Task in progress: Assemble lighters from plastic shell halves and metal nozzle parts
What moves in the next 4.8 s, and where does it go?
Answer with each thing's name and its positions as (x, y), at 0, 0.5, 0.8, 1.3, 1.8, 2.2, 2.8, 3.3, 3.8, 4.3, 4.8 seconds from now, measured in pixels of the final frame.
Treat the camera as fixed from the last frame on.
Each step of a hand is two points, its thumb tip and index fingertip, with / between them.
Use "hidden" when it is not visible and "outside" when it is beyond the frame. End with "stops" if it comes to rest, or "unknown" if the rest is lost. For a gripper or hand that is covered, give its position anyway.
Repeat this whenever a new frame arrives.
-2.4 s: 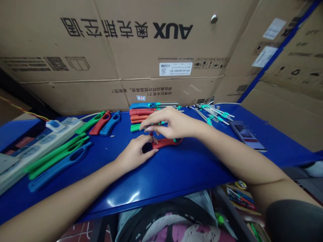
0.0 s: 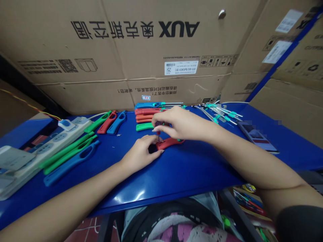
red lighter: (170, 143) (169, 144) (170, 143) (167, 145) (170, 143) (162, 147) (162, 146) (171, 142) (159, 113) (154, 107) (156, 107)
small screwdriver: (158, 134) (159, 137) (157, 133) (162, 139) (157, 134) (155, 132) (152, 128) (187, 104) (208, 106) (202, 112) (202, 114)
left hand: (162, 150)/(162, 146) (162, 151)/(162, 146) (162, 151)/(161, 146) (161, 150)/(162, 145) (162, 151)/(161, 146) (161, 150)/(163, 145) (162, 150)/(162, 146) (157, 151)/(162, 142) (152, 118)/(156, 113) (146, 108)/(148, 104) (121, 120)/(118, 120)
right hand: (157, 129)/(156, 131) (153, 123)/(160, 127) (159, 129)/(151, 132) (150, 128)/(163, 129) (154, 130)/(149, 131) (147, 136)/(151, 135) (151, 131)/(150, 133) (171, 108)/(178, 113) (206, 107)/(205, 106) (201, 117)/(200, 115) (197, 116)/(196, 111)

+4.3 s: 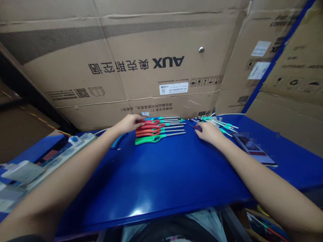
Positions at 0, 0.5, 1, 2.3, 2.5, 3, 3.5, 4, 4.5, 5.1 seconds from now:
blue outer shell half: (117, 141) (118, 135) (121, 118) (168, 150) (168, 150) (173, 149) stops
blue open shell half: hidden hidden (122, 120) (177, 135) (179, 159) (177, 164) stops
left hand: (144, 123)/(147, 120) (123, 135)/(119, 135) (123, 124)/(121, 117) (160, 154)/(162, 144) (162, 155)/(162, 145) (171, 171)/(169, 162) (169, 172)/(167, 165) stops
right hand: (196, 131)/(195, 129) (192, 130)/(191, 125) (195, 131)/(198, 128) (186, 131)/(188, 134) (184, 152)/(189, 153) (217, 125)/(221, 126) (225, 125)/(236, 129) (228, 123)/(233, 126) (229, 123)/(232, 126) (226, 126)/(227, 124)

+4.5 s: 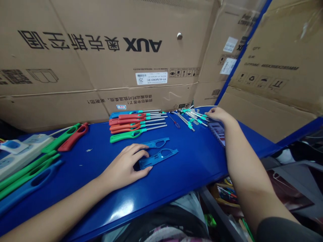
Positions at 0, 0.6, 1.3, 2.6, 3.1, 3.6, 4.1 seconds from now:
blue open shell half: (158, 157) (159, 157) (159, 157) (149, 149) stops
metal nozzle with green collar and wires: hidden hidden (204, 118) (183, 117) (168, 133) (162, 142) (166, 142)
left hand: (150, 168)/(149, 160) (150, 168)/(149, 160) (150, 168)/(149, 159) (141, 157)/(140, 151) (148, 151)/(143, 130) (140, 142)/(139, 143) (142, 146)/(142, 144)
right hand: (205, 115)/(208, 117) (202, 118)/(204, 116) (204, 120)/(207, 120) (178, 119)/(181, 117) (163, 137)/(166, 134) (163, 143)/(163, 146) (166, 143)/(166, 143)

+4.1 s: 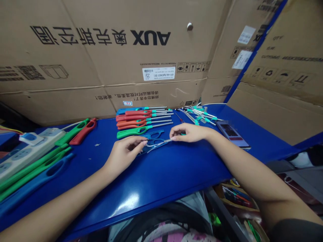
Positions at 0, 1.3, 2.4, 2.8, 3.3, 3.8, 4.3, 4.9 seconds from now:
blue open shell half: (152, 145) (154, 145) (156, 146) (157, 147) (155, 151) stops
metal nozzle with green collar and wires: (172, 139) (169, 140) (171, 143) (172, 144) (162, 149) (161, 150) (160, 151) (158, 150)
left hand: (148, 143)/(147, 141) (149, 146)/(150, 144) (150, 146)/(151, 147) (152, 154)/(155, 146) (154, 155)/(157, 147) (154, 156)/(156, 149) (153, 156)/(154, 151) (149, 156)/(149, 153)
right hand: (172, 141)/(172, 141) (173, 139)/(174, 141) (175, 141)/(176, 144) (176, 143)/(173, 144) (161, 147)/(160, 146) (160, 146)/(160, 148) (161, 147)/(160, 147) (164, 149)/(157, 147)

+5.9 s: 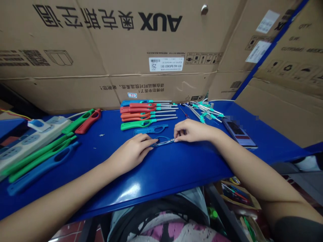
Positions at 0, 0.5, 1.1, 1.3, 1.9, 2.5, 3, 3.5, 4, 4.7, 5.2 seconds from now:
blue open shell half: (161, 142) (160, 143) (159, 143) (157, 145) (157, 148) (157, 150) (157, 151) (157, 151) (157, 150) (161, 142) (162, 143)
metal nozzle with green collar and wires: (173, 141) (168, 142) (170, 141) (188, 132) (185, 130) (181, 129) (181, 128) (181, 127) (182, 127) (184, 138) (184, 138)
left hand: (152, 147)/(159, 141) (153, 148)/(156, 144) (153, 148)/(158, 146) (156, 151)/(158, 144) (158, 153)/(160, 147) (159, 155)/(160, 147) (159, 156)/(160, 149) (160, 155)/(161, 150) (160, 155)/(160, 149) (153, 149)/(160, 145) (153, 149)/(161, 146)
right hand: (176, 142)/(176, 140) (169, 145)/(168, 143) (167, 144)/(168, 145) (164, 146)/(166, 145) (166, 148)/(165, 147) (166, 150)/(163, 150) (164, 149)/(163, 148) (162, 147)/(163, 148) (163, 148)/(163, 150) (206, 117)/(201, 113) (188, 116)/(188, 115)

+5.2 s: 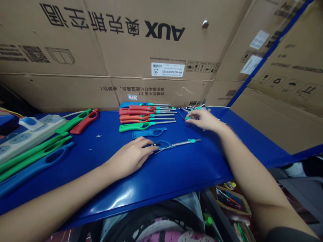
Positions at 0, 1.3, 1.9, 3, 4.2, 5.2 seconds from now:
blue open shell half: (160, 146) (153, 152) (152, 152) (151, 153) (152, 149) (151, 149)
small green plastic part: (188, 119) (159, 149) (158, 150) (158, 150) (160, 148) (159, 147)
right hand: (186, 121)/(186, 119) (165, 149)/(165, 151) (164, 150)/(166, 152) (162, 152)/(165, 153) (163, 153)/(163, 150) (162, 150)/(162, 148)

